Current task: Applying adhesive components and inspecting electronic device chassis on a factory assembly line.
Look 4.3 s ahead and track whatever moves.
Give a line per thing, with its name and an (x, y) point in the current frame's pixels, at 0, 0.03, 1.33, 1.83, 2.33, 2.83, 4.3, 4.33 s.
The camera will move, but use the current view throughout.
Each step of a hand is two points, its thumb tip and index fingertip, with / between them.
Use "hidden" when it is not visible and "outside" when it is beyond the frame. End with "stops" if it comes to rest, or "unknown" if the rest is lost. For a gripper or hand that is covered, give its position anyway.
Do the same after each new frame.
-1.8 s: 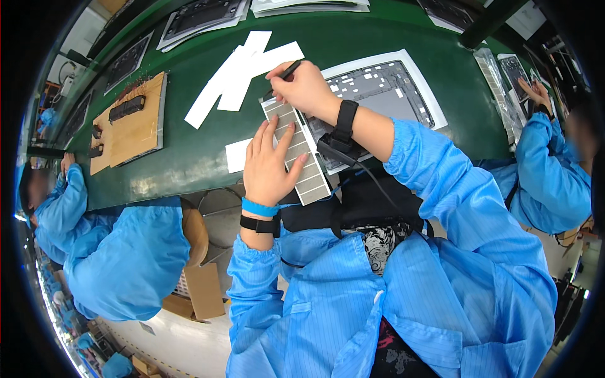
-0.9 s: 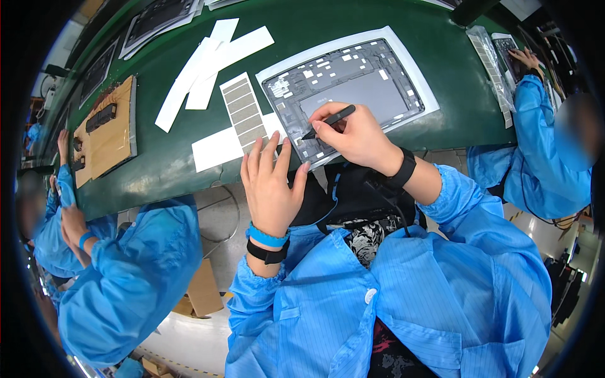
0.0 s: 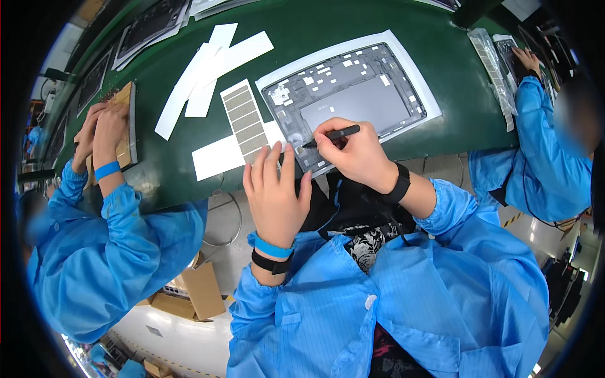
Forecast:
black tweezers: (333, 136) (333, 136) (274, 83) (275, 83) (274, 88) (284, 69) (428, 83) (428, 84)
sheet of gray adhesive strips: (252, 138) (252, 138) (266, 158) (265, 156) (264, 159) (264, 158) (242, 132) (242, 132)
gray tablet chassis with white liner: (344, 102) (344, 102) (344, 102) (344, 102) (344, 102) (344, 102) (392, 93) (393, 93)
left hand: (305, 174)/(290, 150) (306, 175)/(291, 149) (280, 147)/(261, 116) (278, 146)/(264, 119) (280, 147)/(265, 119) (275, 148)/(258, 120) (402, 129)/(395, 99) (403, 129)/(395, 99)
right hand: (318, 141)/(317, 138) (319, 141)/(318, 138) (264, 88)/(266, 91) (266, 86)/(267, 89) (264, 92)/(268, 95) (271, 74)/(265, 75) (422, 88)/(417, 84) (421, 88)/(416, 83)

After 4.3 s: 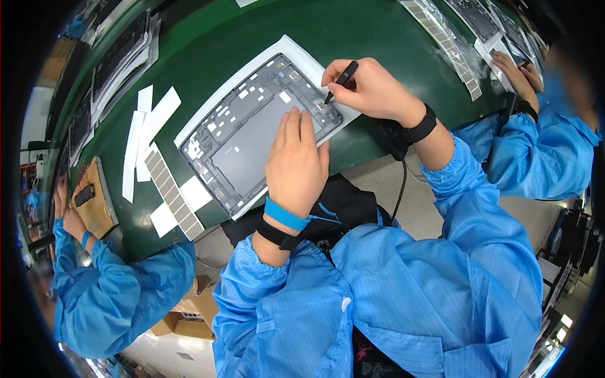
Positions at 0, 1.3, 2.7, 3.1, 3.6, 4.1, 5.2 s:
black tweezers: (341, 81) (322, 100) outside (346, 13) (330, 7) hidden (360, 102)
sheet of gray adhesive strips: (173, 193) (173, 193) (173, 193) hidden hidden hidden (195, 194)
gray tablet chassis with white liner: (260, 132) (247, 128) (172, 33) (152, 37) stops
gray tablet chassis with white liner: (116, 67) (116, 67) (116, 67) outside outside outside (255, 138)
left hand: (324, 143)/(305, 113) (192, 160)/(191, 162) (139, 54)/(136, 48) (223, 0)/(218, 8) outside/(226, 1) (189, 76)/(187, 68) (232, 211)/(220, 194)
right hand: (333, 89)/(329, 85) (327, 105)/(317, 90) outside (345, 5)/(327, 13) (354, 3)/(338, 11) outside (358, 111)/(347, 89)

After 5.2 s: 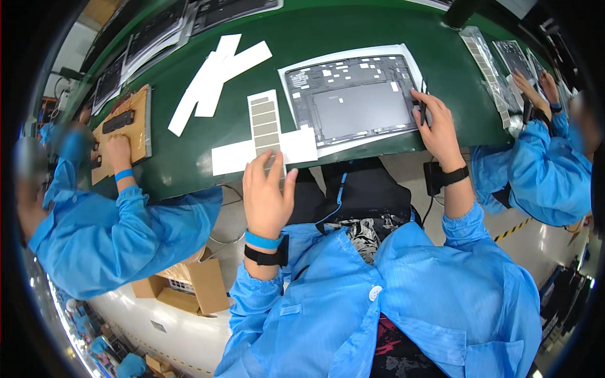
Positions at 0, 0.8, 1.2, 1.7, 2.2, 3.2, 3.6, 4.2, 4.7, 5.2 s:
black tweezers: (423, 106) (456, 94) (301, 86) (294, 90) (324, 72) (323, 84) (322, 83) (321, 82) (269, 65) (268, 69)
sheet of gray adhesive strips: (268, 138) (265, 138) (284, 153) (282, 154) (281, 152) (263, 134) (263, 130) (260, 130) (264, 133) (269, 133)
left hand: (289, 171)/(280, 153) (271, 140)/(256, 118) (287, 151)/(278, 123) (285, 156)/(283, 124) (292, 153)/(280, 122) (276, 164)/(274, 133) (289, 153)/(281, 124) (328, 131)/(303, 108) (273, 143)/(261, 117) (280, 144)/(265, 117)
right hand: (418, 114)/(415, 93) (453, 87)/(440, 78) (292, 85)/(291, 91) (286, 89)/(287, 94) (316, 70)/(306, 69) (313, 82)/(313, 84) (313, 80)/(312, 83) (310, 82)/(310, 85) (263, 67)/(268, 74) (262, 71)/(264, 76)

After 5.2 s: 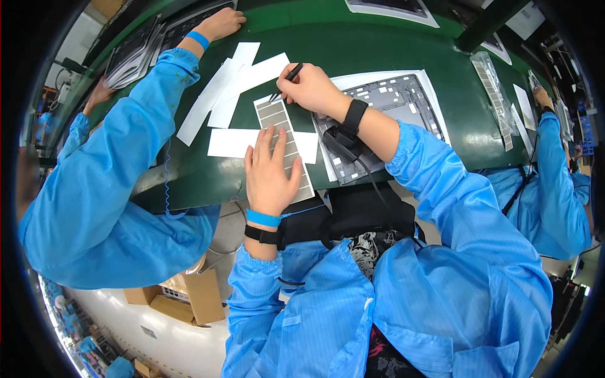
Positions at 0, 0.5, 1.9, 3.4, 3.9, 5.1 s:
black tweezers: (286, 81) (329, 71) (364, 148) (284, 81) stops
left hand: (295, 160)/(282, 131) (294, 159)/(280, 130) (331, 184)/(320, 160) (295, 160)/(280, 132) stops
right hand: (281, 82)/(281, 88) (312, 72)/(309, 76) (358, 147)/(351, 144) (276, 82)/(280, 87) (276, 80)/(276, 83) (275, 84)/(276, 88)

